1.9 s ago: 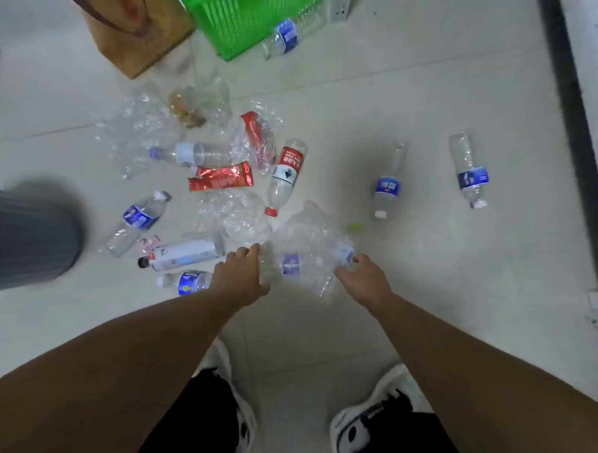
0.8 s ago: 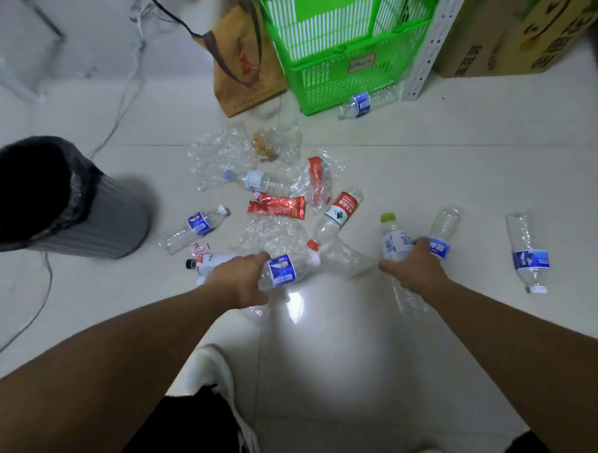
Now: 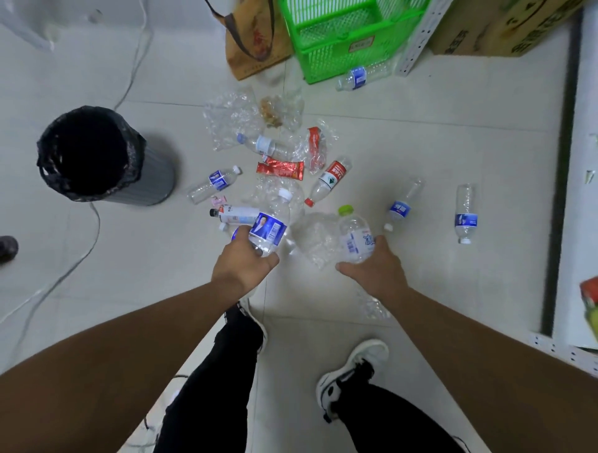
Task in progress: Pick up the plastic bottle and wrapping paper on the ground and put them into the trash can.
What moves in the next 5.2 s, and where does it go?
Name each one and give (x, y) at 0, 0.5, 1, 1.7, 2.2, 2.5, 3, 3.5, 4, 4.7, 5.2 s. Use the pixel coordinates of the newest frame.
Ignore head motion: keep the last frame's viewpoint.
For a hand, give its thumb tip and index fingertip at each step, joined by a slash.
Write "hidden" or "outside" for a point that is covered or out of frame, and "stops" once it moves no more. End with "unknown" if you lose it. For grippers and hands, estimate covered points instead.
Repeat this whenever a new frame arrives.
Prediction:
clear bottle with blue portrait label: (267, 231) (251, 233) (261, 216) (266, 223) (279, 202) (291, 196) (289, 192) (254, 201) (193, 237) (67, 264) (79, 255)
clear bottle with green cap: (360, 252) (340, 244) (319, 229) (340, 232) (349, 212) (336, 219) (332, 216) (337, 212) (302, 201) (184, 219) (185, 213)
translucent plastic bag: (318, 241) (318, 241) (318, 241) (314, 235) (324, 216) (319, 234) (317, 231) (308, 227) (273, 240) (159, 264) (158, 254)
crumpled clear plastic wrap: (277, 194) (277, 194) (277, 194) (277, 194) (277, 194) (277, 194) (293, 206) (267, 224) (227, 254) (108, 289) (122, 273)
left hand: (275, 255)/(261, 239) (258, 254)/(244, 243) (267, 229)/(256, 225) (277, 240)/(263, 233) (284, 220)/(267, 203) (291, 211)/(284, 192) (288, 207)/(282, 195) (262, 223)/(248, 210) (208, 255)/(188, 241) (82, 283)/(63, 268) (97, 273)/(80, 264)
right hand: (337, 264)/(365, 251) (322, 256)/(343, 242) (310, 240)/(322, 220) (325, 242)/(345, 232) (334, 219)/(353, 211) (323, 227)/(336, 220) (321, 224)/(332, 217) (321, 223)/(339, 210) (279, 221)/(302, 201) (156, 238)/(186, 210) (157, 230)/(192, 206)

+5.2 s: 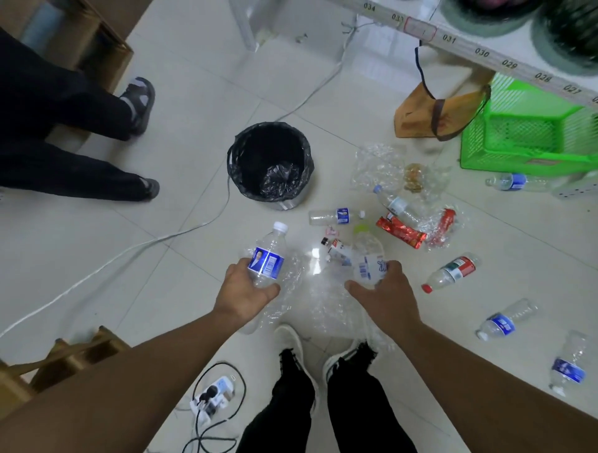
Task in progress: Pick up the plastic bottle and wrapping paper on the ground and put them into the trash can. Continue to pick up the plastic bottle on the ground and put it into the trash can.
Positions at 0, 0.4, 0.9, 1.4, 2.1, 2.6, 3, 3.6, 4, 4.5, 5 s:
clear bottle with blue portrait label: (265, 264) (274, 263) (202, 230) (191, 204) (240, 179) (259, 154) (254, 160) hidden hidden hidden hidden
clear bottle with green cap: (372, 277) (370, 271) (295, 225) (292, 236) (336, 236) (303, 240) (273, 180) (241, 147) (240, 152) hidden hidden
translucent plastic bag: (336, 301) (339, 295) (284, 258) (277, 263) (304, 265) (287, 268) (255, 216) (289, 165) (280, 168) stops
crumpled clear plastic wrap: (283, 290) (280, 284) (197, 244) (187, 230) (245, 211) (243, 165) (253, 143) hidden hidden hidden hidden
left hand: (277, 288)/(261, 271) (283, 281)/(266, 260) (203, 250)/(197, 232) (198, 225)/(188, 212) (249, 202)/(236, 187) (260, 169)/(256, 141) (226, 149)/(229, 141) (199, 155)/(201, 151) (218, 153)/(221, 146) (272, 196)/(276, 187) (328, 240)/(331, 224)
right hand: (345, 282)/(375, 271) (345, 275)/(374, 267) (280, 214)/(302, 219) (277, 230)/(298, 230) (318, 227)/(341, 231) (290, 232)/(310, 239) (258, 169)/(281, 179) (248, 154)/(273, 158) (265, 178)/(291, 180) (327, 251)/(356, 252) (374, 321)/(404, 323)

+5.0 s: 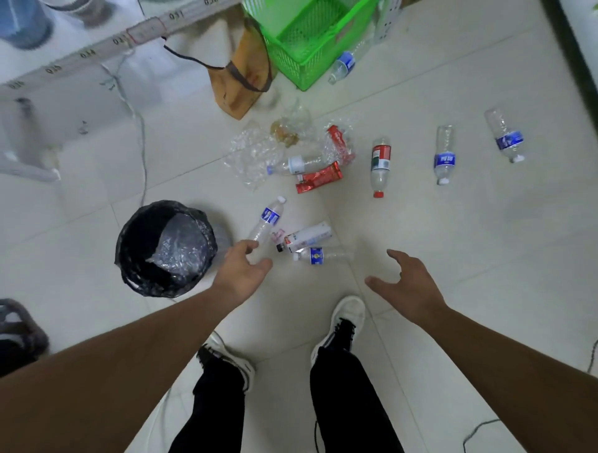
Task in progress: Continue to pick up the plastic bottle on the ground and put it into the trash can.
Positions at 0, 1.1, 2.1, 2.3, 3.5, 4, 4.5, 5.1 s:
clear bottle with blue portrait label: (268, 220) (268, 220) (269, 222) (258, 211) (286, 208) (239, 173) (244, 158) (253, 151)
clear bottle with blue and yellow label: (320, 255) (320, 255) (326, 257) (343, 242) (413, 206) (353, 177) (332, 148) (337, 143)
clear bubble wrap sheet: (250, 154) (250, 154) (250, 154) (250, 154) (250, 154) (250, 154) (250, 154) (262, 149)
left hand: (269, 260)/(259, 244) (257, 248)/(244, 223) (280, 234)/(261, 224) (274, 228)/(250, 216) (302, 224)/(278, 209) (248, 186)/(233, 174) (253, 170)/(234, 157) (258, 164)/(251, 160)
right hand: (367, 276)/(388, 248) (311, 262)/(334, 234) (331, 275)/(340, 260) (343, 261)/(357, 250) (405, 235)/(421, 221) (342, 207)/(359, 191) (324, 168)/(339, 159) (336, 160)/(344, 155)

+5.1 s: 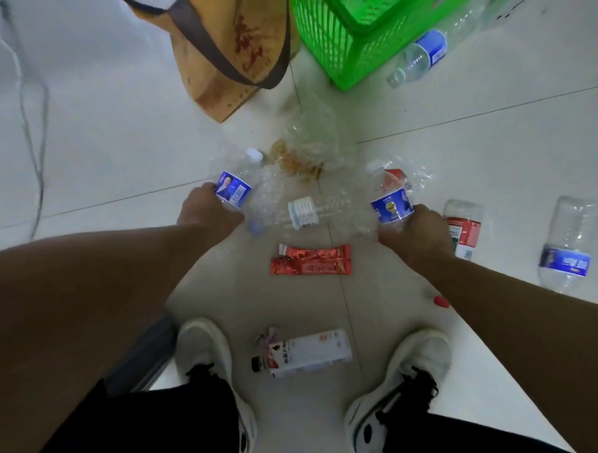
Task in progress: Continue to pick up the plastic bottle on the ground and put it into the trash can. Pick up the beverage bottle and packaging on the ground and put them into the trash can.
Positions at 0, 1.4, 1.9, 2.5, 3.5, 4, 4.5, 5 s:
clear bottle with blue portrait label: (233, 190) outside outside (16, 416) (43, 410) stops
clear bottle with blue and yellow label: (392, 206) (464, 426) outside outside outside outside stops
clear bubble wrap sheet: (250, 187) outside outside (9, 435) (44, 409) stops

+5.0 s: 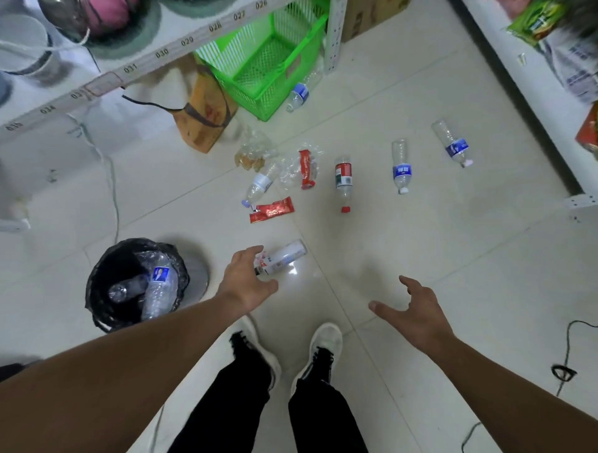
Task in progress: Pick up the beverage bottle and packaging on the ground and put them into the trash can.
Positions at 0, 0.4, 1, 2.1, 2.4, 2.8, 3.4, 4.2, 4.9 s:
white drink bottle with black cap: (282, 257) (282, 257) (282, 257) (282, 257) (277, 261) (279, 235) (295, 200) (284, 212) (287, 215)
clear bottle with red label and cap: (344, 182) (344, 182) (344, 182) (344, 182) (343, 174) (342, 163) (347, 129) (295, 159) (313, 163)
red foil snack wrapper: (272, 210) (272, 210) (272, 210) (272, 210) (272, 210) (272, 210) (272, 210) (272, 210) (299, 211)
clear wrapper with red strip: (306, 168) (306, 168) (306, 168) (306, 168) (306, 168) (306, 168) (306, 168) (306, 168) (310, 180)
left hand: (274, 282)/(261, 247) (262, 272)/(253, 238) (253, 258)/(235, 236) (283, 241)/(280, 267) (278, 241)/(276, 266) (295, 229)/(276, 240) (315, 194)/(286, 202) (297, 219)/(273, 210) (296, 224)/(277, 215)
right hand: (370, 302)/(400, 275) (348, 265)/(380, 242) (310, 220)/(336, 203) (328, 186)/(345, 179) (333, 185)/(352, 175) (338, 179)/(347, 165) (341, 146)/(351, 133) (293, 172)/(299, 155) (313, 177)/(321, 161)

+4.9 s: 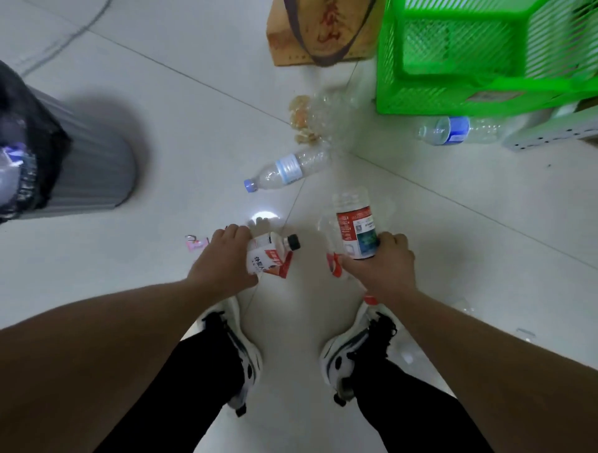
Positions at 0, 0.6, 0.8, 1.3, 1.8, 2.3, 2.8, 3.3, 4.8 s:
white drink bottle with black cap: (262, 255) (115, 287) (37, 294) outside outside outside outside outside hidden
clear bottle with red label and cap: (359, 241) (401, 258) (343, 251) (231, 265) (43, 308) outside outside outside outside
red foil snack wrapper: (278, 266) (156, 317) (102, 317) outside outside outside outside outside hidden
clear wrapper with red strip: (333, 250) (330, 262) (272, 264) (177, 299) (54, 315) outside outside outside outside
left hand: (257, 279)/(250, 241) (120, 340)/(93, 278) (57, 349)/(1, 287) outside outside outside outside outside outside
right hand: (337, 258)/(371, 246) (346, 291)/(414, 266) (282, 287)/(367, 257) (169, 334)/(280, 262) (21, 353)/(123, 306) outside outside outside outside

